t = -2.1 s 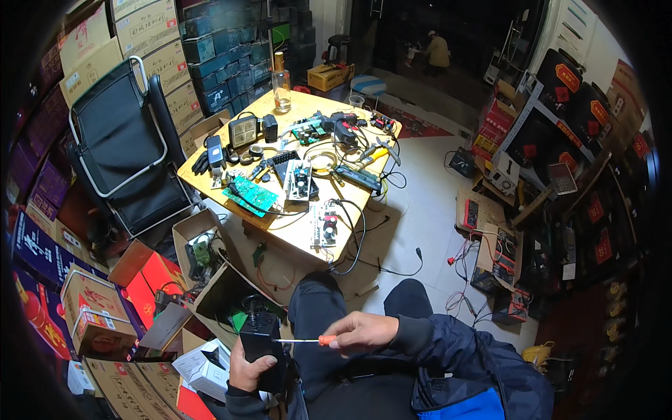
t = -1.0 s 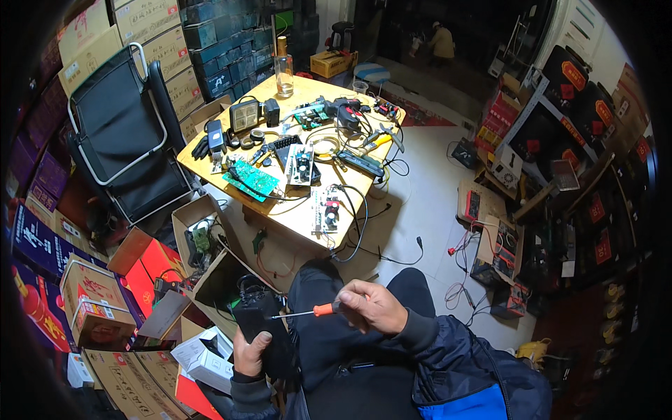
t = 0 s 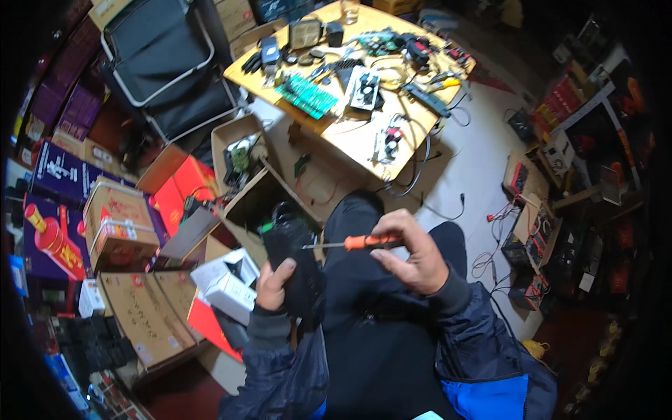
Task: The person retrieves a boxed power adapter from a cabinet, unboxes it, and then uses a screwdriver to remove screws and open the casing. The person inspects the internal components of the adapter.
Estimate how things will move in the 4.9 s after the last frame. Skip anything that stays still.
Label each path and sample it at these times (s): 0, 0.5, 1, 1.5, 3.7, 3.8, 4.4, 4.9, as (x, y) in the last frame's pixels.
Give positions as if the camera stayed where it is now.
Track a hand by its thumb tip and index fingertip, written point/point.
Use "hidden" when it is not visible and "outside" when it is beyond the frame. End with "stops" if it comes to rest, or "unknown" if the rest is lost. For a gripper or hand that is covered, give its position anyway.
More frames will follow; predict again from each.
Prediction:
orange and black screwdriver: (353, 243) (356, 239) (356, 240) (357, 240) (351, 281) (346, 284) (346, 281) (348, 278)
left hand: (286, 261)/(290, 247) (289, 256)/(303, 248) (293, 254)/(306, 248) (286, 249)/(309, 245) (269, 243)/(292, 239) stops
right hand: (374, 255)/(377, 230) (377, 246)/(380, 218) (387, 239)/(379, 221) (382, 242)/(377, 222) (368, 282)/(367, 274) (369, 292)/(359, 281) (369, 289)/(360, 270) (371, 286)/(367, 273)

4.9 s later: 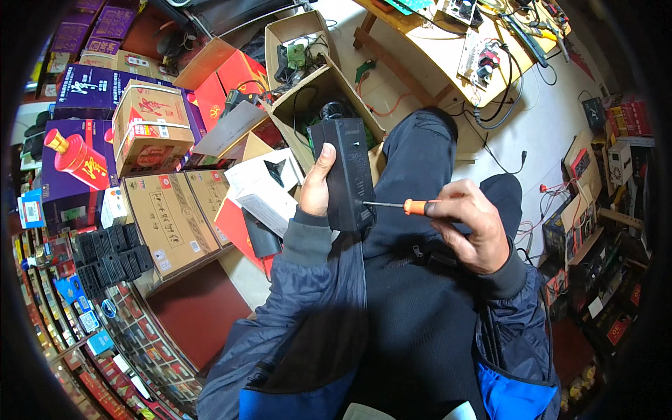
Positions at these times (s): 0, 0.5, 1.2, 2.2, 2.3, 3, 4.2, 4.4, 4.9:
black power adapter: (343, 174) (346, 175) (350, 168) (355, 109) (357, 110) (370, 132) (365, 143) stops
orange and black screwdriver: (414, 207) (417, 206) (419, 200) (472, 157) (468, 159) (464, 173) (453, 176) (458, 173) (456, 178)
left hand: (325, 145)/(353, 146) (323, 146)/(351, 146) (327, 136)/(358, 140) (327, 69)/(362, 62) (332, 68)/(369, 64) (346, 99)/(378, 103) (344, 110)/(372, 110) (343, 110)/(372, 113) (340, 113)/(367, 111)
right hand: (437, 224)/(437, 207) (439, 220)/(442, 200) (441, 213)/(444, 201) (497, 164)/(500, 143) (496, 156)/(495, 141) (481, 181)/(482, 150) (478, 187)/(476, 164) (478, 192)/(479, 161) (481, 193)/(474, 158)

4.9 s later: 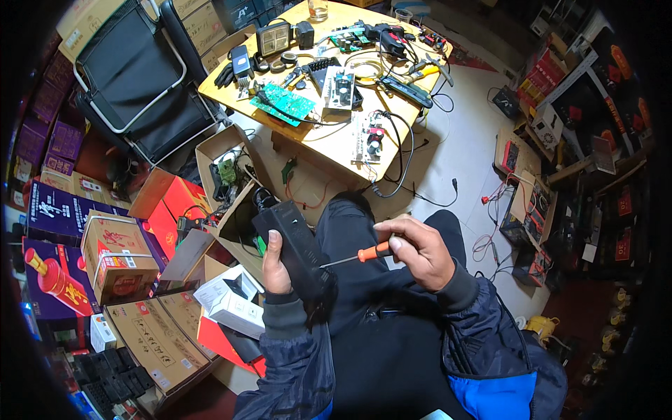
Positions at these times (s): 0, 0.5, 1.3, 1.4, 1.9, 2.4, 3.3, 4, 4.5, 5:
black power adapter: (295, 251) (292, 250) (291, 253) (291, 253) (289, 256) (304, 252) (300, 266) (304, 266) (319, 271) (304, 270)
orange and black screwdriver: (366, 254) (366, 252) (410, 188) (433, 147) (396, 101) (386, 99) stops
left hand: (267, 231)/(289, 220) (268, 229)/(289, 217) (261, 236)/(284, 220) (257, 238)/(281, 222) (256, 242)/(280, 231) (278, 238)/(299, 227) (271, 253)/(293, 241) (279, 252)/(299, 241) (308, 256)/(313, 240) (286, 257)/(297, 245)
right hand: (396, 254)/(380, 230) (395, 248)/(384, 230) (440, 201)/(436, 184) (457, 166)/(453, 151) (403, 109)/(399, 102) (370, 222)/(374, 215) (385, 218)/(387, 217) (411, 141)/(412, 142) (331, 244)/(336, 246) (408, 142)/(409, 140)

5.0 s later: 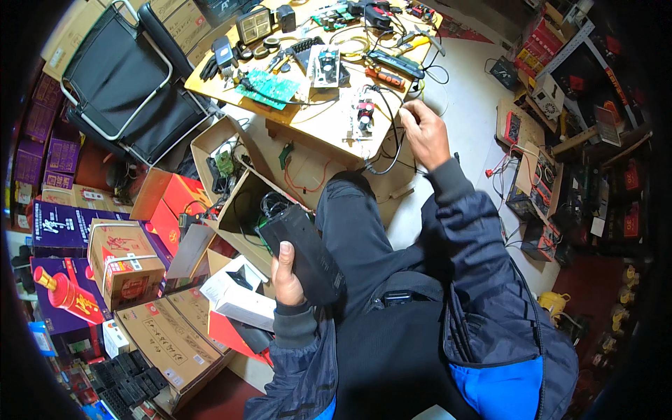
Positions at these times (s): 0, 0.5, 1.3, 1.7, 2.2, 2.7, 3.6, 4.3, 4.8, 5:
black power adapter: (302, 256) (306, 253) (321, 251) (328, 252) (330, 251) (335, 250) (339, 247) (331, 248) stops
left hand: (282, 244)/(294, 231) (285, 239)/(299, 227) (316, 256)/(303, 227) (324, 258)/(307, 225) (327, 259)/(309, 225) (336, 256)/(311, 225) (345, 259)/(319, 224) (328, 257)/(316, 227) (326, 259)/(313, 227) (323, 259)/(311, 226)
right hand: (401, 115)/(402, 114) (412, 123)/(413, 119) (334, 263)/(321, 223) (342, 264)/(327, 218) (345, 262)/(330, 219) (346, 261)/(333, 221) (350, 240)/(332, 191) (342, 251)/(331, 205) stops

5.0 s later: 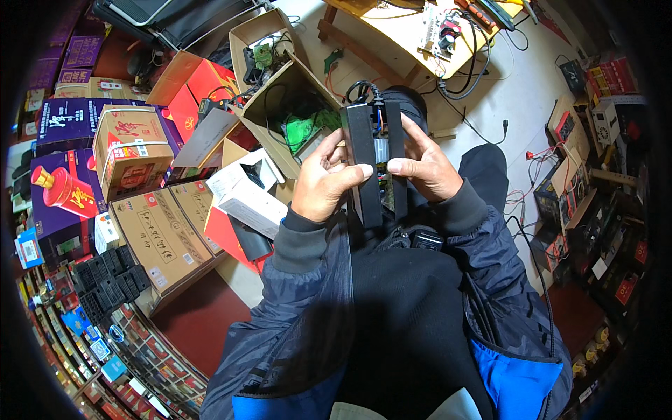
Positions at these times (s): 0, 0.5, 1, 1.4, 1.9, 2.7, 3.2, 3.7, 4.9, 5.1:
black power adapter: (376, 162) (375, 159) (376, 151) (374, 148) (367, 148) (363, 146) (359, 150) (355, 152) (338, 152) (337, 153)
left hand: (366, 169)/(358, 129) (353, 164)/(355, 127) (344, 149)/(354, 128) (342, 148)/(351, 125) (324, 146)/(340, 132) (304, 134)/(338, 120) (302, 139)/(343, 123) (289, 139)/(337, 119) (275, 149)/(325, 118) (276, 149)/(330, 118)
right hand: (390, 165)/(389, 113) (396, 157)/(386, 113) (412, 140)/(386, 121) (415, 135)/(387, 122) (415, 134)/(388, 123) (412, 133)/(392, 124) (408, 136)/(390, 136) (403, 134)/(386, 136) (394, 181)/(386, 157) (393, 182)/(386, 156)

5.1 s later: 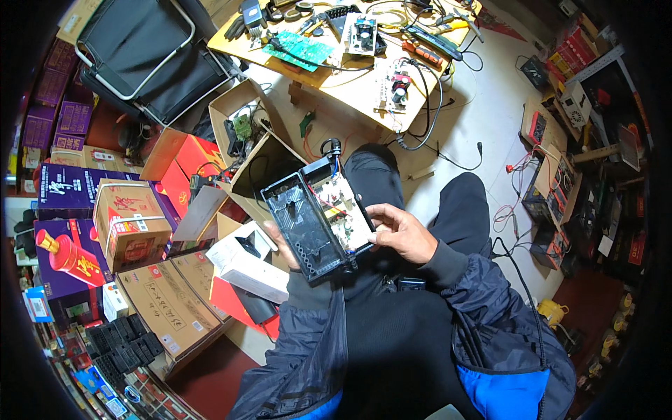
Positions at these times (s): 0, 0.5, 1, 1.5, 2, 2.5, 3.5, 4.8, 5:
black power adapter: (318, 219) (321, 219) (320, 223) (321, 225) (302, 210) (295, 205) (295, 205) (302, 207) (305, 205)
left hand: (264, 223)/(308, 187) (266, 222)/(309, 189) (263, 227)/(306, 194) (263, 229)/(304, 197) (247, 223)/(279, 184) (237, 228)/(273, 182) (247, 224)/(274, 181) (250, 224)/(300, 171) (253, 221)/(300, 169)
right hand: (372, 236)/(363, 214) (372, 236)/(363, 214) (376, 239)/(364, 215) (374, 236)/(367, 212) (359, 261)/(343, 227) (342, 254)/(337, 251) (372, 224)/(357, 241) (354, 254)/(348, 255) (352, 255)/(346, 255)

